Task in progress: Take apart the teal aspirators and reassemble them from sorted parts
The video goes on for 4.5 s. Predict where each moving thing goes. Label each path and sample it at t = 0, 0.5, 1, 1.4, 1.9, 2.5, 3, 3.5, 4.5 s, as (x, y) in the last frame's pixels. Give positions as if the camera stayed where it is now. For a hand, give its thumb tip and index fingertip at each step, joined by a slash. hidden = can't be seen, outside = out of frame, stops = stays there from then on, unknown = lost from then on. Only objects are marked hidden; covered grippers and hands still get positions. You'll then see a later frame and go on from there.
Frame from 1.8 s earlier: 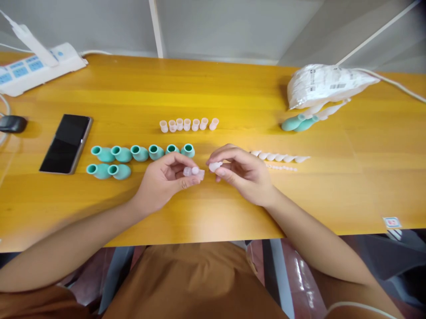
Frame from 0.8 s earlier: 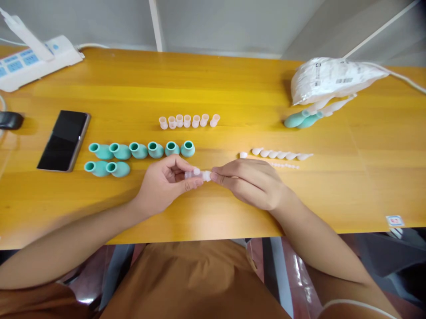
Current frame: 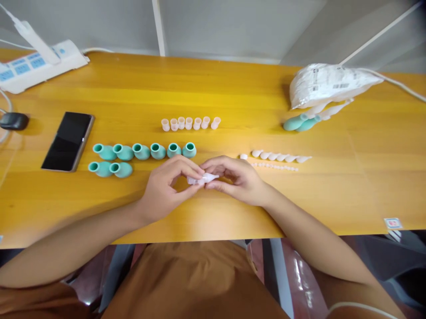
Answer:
clear plastic tube: (196, 180) (207, 172) (210, 170) (210, 172) (209, 171) (208, 171) (206, 173) (206, 173) (205, 178)
white nozzle tip: (210, 177) (220, 166) (224, 165) (226, 167) (221, 171) (218, 172) (217, 174) (216, 175) (213, 177)
teal rubber bulb: (190, 150) (190, 150) (197, 169) (188, 182) (185, 174) (186, 173) (185, 175) (187, 178) (187, 182)
left hand: (204, 184)/(201, 181) (193, 167)/(194, 143) (194, 176)/(202, 171) (199, 183)/(199, 169) (201, 178)/(201, 170) (199, 177)/(198, 167) (199, 177)/(198, 170) (201, 181)/(199, 174) (201, 184)/(197, 178)
right hand: (207, 189)/(201, 171) (216, 174)/(215, 167) (222, 171)/(219, 164) (219, 176)/(220, 167) (218, 176)/(215, 170) (221, 174)/(215, 173) (218, 178)/(211, 169) (218, 175)/(210, 172) (213, 181)/(207, 174)

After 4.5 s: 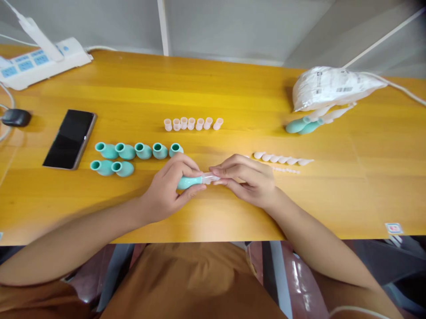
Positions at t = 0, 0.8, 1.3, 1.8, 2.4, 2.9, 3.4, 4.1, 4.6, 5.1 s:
clear plastic tube: (208, 179) (217, 173) (290, 107) (299, 112) stops
white nozzle tip: (216, 178) (232, 168) (301, 103) hidden hidden hidden hidden hidden hidden hidden
teal rubber bulb: (189, 183) (197, 180) (270, 117) (284, 122) stops
white nozzle tip: hidden hidden (245, 160) (245, 160) (245, 160) (243, 161) (244, 161) (211, 187) (207, 186) (206, 185)
tiny translucent valve: hidden hidden hidden hidden hidden hidden hidden (264, 170) (264, 170) (252, 167)
left hand: (203, 185)/(200, 179) (207, 190)/(206, 170) (203, 193)/(211, 183) (204, 195)/(210, 193) (204, 195)/(211, 194) (205, 195)/(212, 194) (205, 193)/(213, 193) (207, 191)/(212, 188) (206, 190)/(209, 185) (205, 189)/(208, 185)
right hand: (215, 182)/(210, 176) (223, 177)/(221, 165) (292, 108)/(292, 102) (303, 111)/(302, 107) (314, 99)/(306, 94) (246, 159)/(242, 164) (243, 161)/(239, 168) (212, 202)/(215, 180) (248, 153)/(243, 158) (256, 167)/(251, 170)

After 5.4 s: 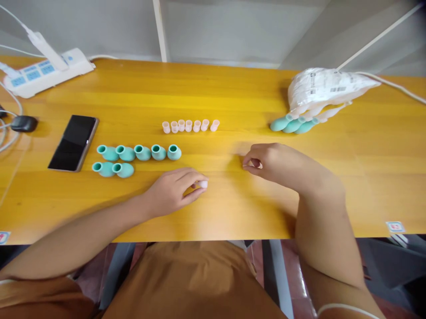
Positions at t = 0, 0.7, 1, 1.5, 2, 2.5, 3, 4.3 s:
left hand: (204, 188)/(205, 184) (205, 188)/(206, 181) (205, 188)/(205, 176) (203, 182)/(200, 173) (205, 187)/(202, 175) (202, 186)/(201, 178) (204, 188)/(201, 181) (195, 185)/(203, 182)
right hand: (251, 163)/(247, 169) (211, 189)/(207, 184) (212, 188)/(205, 183) (211, 185)/(205, 177) (209, 186)/(202, 178) (208, 186)/(207, 179) (209, 188)/(205, 180) (233, 140)/(216, 127)

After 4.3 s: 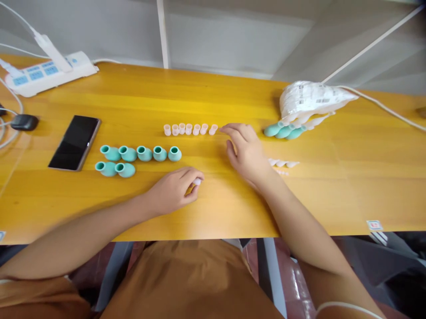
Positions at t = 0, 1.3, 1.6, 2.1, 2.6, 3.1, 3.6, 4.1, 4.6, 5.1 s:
clear plastic tube: (213, 129) (208, 128) (211, 132) (210, 144) (200, 192) (201, 188) (199, 188) (199, 185) (200, 186) (198, 182)
tiny translucent valve: hidden hidden hidden hidden (247, 169) (247, 169) (235, 166) (212, 184) (207, 184) hidden
left hand: (195, 185)/(202, 182) (200, 183)/(205, 182) (201, 185)/(206, 184) (203, 189)/(207, 178) (204, 198)/(205, 189) (201, 193)/(208, 190) (200, 191)/(207, 190) (201, 188)/(205, 185) (205, 191)/(202, 187) (206, 189)/(200, 186)
right hand: (230, 144)/(215, 131) (212, 142)/(206, 127) (212, 143)/(204, 129) (213, 149)/(211, 146) (202, 207)/(209, 192) (249, 170)/(249, 170) (240, 169)/(240, 171) (210, 192)/(213, 186) (207, 192)/(207, 186) (212, 187)/(203, 176)

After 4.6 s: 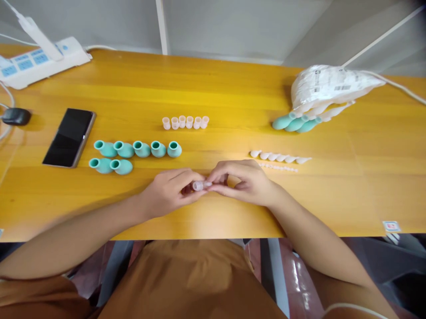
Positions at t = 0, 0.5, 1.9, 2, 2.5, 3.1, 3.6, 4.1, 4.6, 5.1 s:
white nozzle tip: hidden hidden hidden hidden (200, 178) (203, 176) (207, 171) stops
clear plastic tube: (201, 185) (198, 181) (197, 184) (198, 179) (191, 170) (190, 172) (192, 170) stops
left hand: (206, 190)/(203, 186) (207, 188)/(201, 184) (208, 193)/(201, 186) (205, 187)/(201, 180) (197, 176)/(197, 169) (195, 178)/(194, 170) (197, 174)/(198, 171) (196, 176)/(198, 164) (197, 175)/(195, 168) (201, 173)/(200, 173)
right hand: (209, 191)/(208, 184) (214, 186)/(204, 175) (209, 191)/(201, 182) (209, 190)/(200, 174) (202, 187)/(196, 174) (206, 177)/(203, 176) (213, 176)/(212, 172) (212, 176)/(212, 173) (215, 180)/(210, 175) (216, 179)/(213, 178)

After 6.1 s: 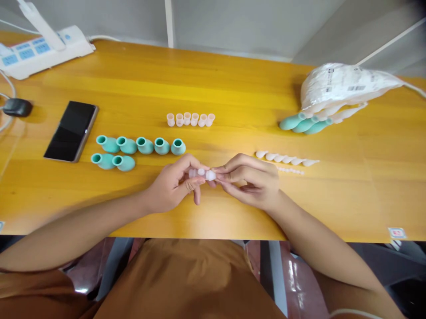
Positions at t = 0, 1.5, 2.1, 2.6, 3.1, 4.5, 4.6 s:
white nozzle tip: (210, 175) (213, 172) (227, 153) (227, 157) (230, 156) (222, 164) (222, 165)
clear plastic tube: (198, 174) (199, 172) (213, 151) (213, 159) (213, 158) (209, 164) (209, 165)
teal rubber bulb: (178, 146) (178, 146) (187, 153) (192, 165) (188, 162) (187, 167) (187, 168)
left hand: (205, 180)/(203, 177) (204, 181)/(201, 164) (181, 157)/(188, 152) (191, 168)/(196, 161) (193, 165)/(198, 159) (203, 171)/(201, 163) (204, 174)/(201, 164)
right hand: (218, 182)/(220, 185) (214, 178)/(215, 175) (229, 155)/(228, 150) (235, 154)/(229, 154) (236, 156)/(238, 156) (224, 170)/(220, 166) (227, 168)/(222, 170)

